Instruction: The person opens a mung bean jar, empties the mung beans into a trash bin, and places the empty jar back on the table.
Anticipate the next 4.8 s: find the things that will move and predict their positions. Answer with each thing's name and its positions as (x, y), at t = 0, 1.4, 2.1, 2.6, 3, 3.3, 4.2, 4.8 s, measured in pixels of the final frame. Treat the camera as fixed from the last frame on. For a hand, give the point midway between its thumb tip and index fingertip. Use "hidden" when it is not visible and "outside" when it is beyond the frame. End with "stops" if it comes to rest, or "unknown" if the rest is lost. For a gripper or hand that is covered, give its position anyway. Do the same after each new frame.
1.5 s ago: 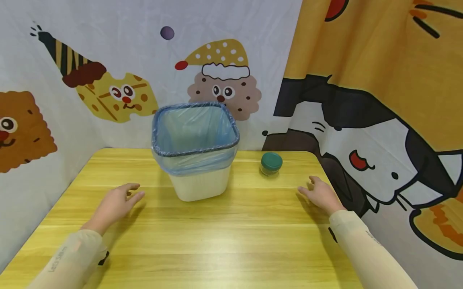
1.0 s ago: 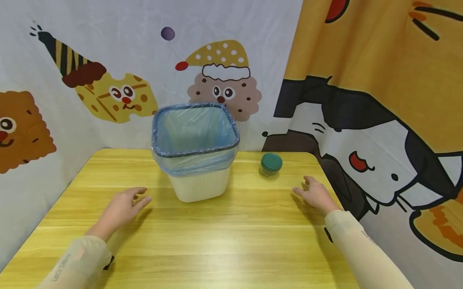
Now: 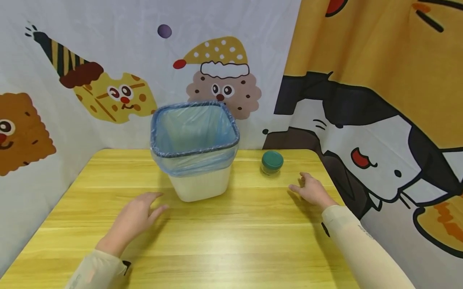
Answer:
clear jar: (271, 167) (271, 167) (271, 167) (272, 166) (273, 167) (277, 165) (259, 215) (240, 222)
green jar lid: (273, 159) (273, 159) (273, 159) (273, 159) (273, 160) (278, 157) (259, 200) (239, 209)
mung beans: (271, 170) (271, 170) hidden hidden hidden hidden (256, 219) hidden
left hand: (165, 201) (192, 218) (197, 222) (198, 223) (201, 224) (202, 225) (214, 219) (235, 207)
right hand: (297, 179) (295, 176) (279, 164) (272, 164) (273, 165) (275, 162) (256, 207) (238, 220)

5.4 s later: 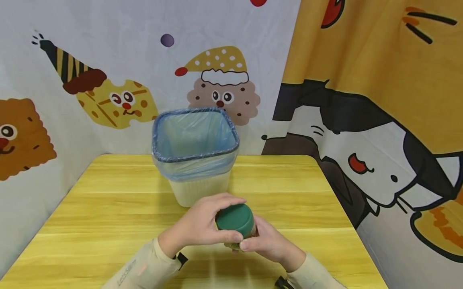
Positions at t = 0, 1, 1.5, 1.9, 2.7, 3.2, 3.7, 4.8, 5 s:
clear jar: (237, 231) (244, 230) (242, 226) (245, 221) (246, 227) stops
green jar lid: (234, 219) (241, 222) (240, 218) (241, 213) (245, 219) (245, 215) (245, 218) (241, 215) (240, 215)
left hand: (246, 220) (255, 225) (253, 220) (255, 214) (254, 222) (255, 216) (252, 219) (244, 214) (243, 213)
right hand: (234, 234) (233, 236) (232, 228) (235, 223) (238, 230) (238, 223) (237, 228) stops

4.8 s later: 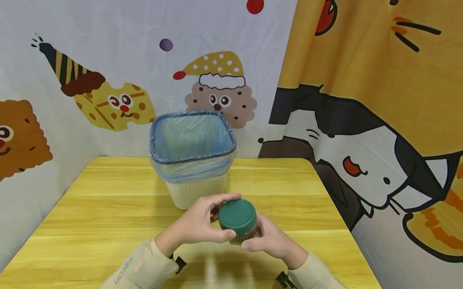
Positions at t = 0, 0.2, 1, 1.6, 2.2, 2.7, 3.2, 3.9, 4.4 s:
clear jar: (240, 227) (239, 226) (239, 228) (239, 230) (240, 215) (239, 226) (240, 216) (241, 219) (237, 232)
green jar lid: (237, 216) (236, 216) (237, 219) (237, 221) (239, 206) (238, 217) (239, 207) (241, 209) (235, 223)
left hand: (240, 215) (239, 214) (241, 219) (242, 222) (245, 206) (243, 215) (245, 207) (236, 208) (239, 219)
right hand: (237, 230) (235, 228) (234, 231) (233, 232) (236, 214) (234, 229) (235, 216) (235, 218) (231, 233)

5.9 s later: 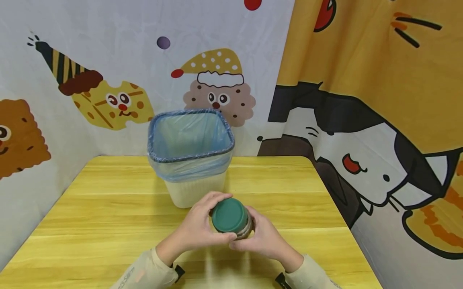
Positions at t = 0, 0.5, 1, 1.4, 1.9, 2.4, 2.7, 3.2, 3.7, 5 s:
clear jar: (238, 224) (249, 213) (268, 208) (275, 207) (279, 206) (283, 204) (283, 205) (281, 205) (279, 207) (285, 197)
green jar lid: (229, 216) (217, 212) (183, 215) (162, 221) (156, 221) (150, 221) (149, 222) (149, 223) (142, 223) (142, 223)
mung beans: hidden (249, 211) (268, 206) (275, 205) (279, 204) (283, 202) (283, 202) (281, 203) (279, 205) (285, 194)
left hand: (235, 215) (223, 212) (189, 214) (165, 221) (157, 221) (151, 222) (149, 225) (148, 224) (149, 224) (186, 170)
right hand: (231, 226) (244, 216) (263, 208) (271, 208) (275, 207) (278, 206) (279, 205) (278, 205) (277, 207) (280, 197)

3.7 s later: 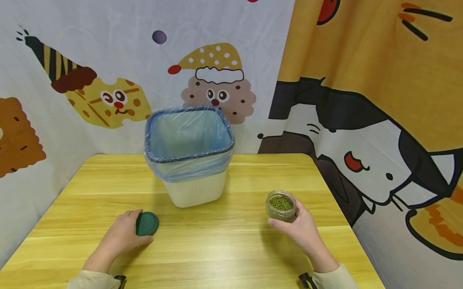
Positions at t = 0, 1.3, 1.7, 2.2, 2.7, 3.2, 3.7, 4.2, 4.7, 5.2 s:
clear jar: (281, 207) (286, 197) (284, 152) (259, 98) (228, 88) (216, 90) (214, 83) stops
mung beans: (281, 205) (286, 194) (284, 149) (260, 102) (230, 92) (218, 96) (215, 90) (217, 88) stops
left hand: (147, 225) (185, 171) (201, 171) stops
right hand: (278, 207) (281, 197) (282, 153) (258, 101) (230, 87) (217, 89) (214, 83) (218, 79) stops

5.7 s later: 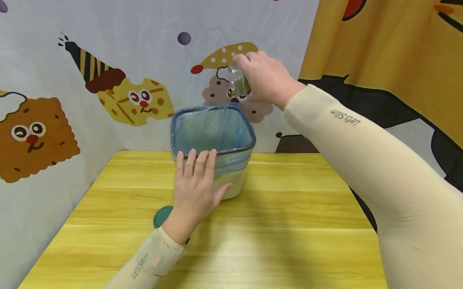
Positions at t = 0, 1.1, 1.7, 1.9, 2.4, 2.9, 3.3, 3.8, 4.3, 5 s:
clear jar: (240, 79) (239, 79) (237, 82) (236, 82) (232, 82) (231, 84) (227, 87) hidden hidden (303, 152)
right hand: (242, 79) (243, 78) (241, 80) (240, 80) (235, 82) (232, 80) (228, 75) (215, 105) (207, 113) (303, 152)

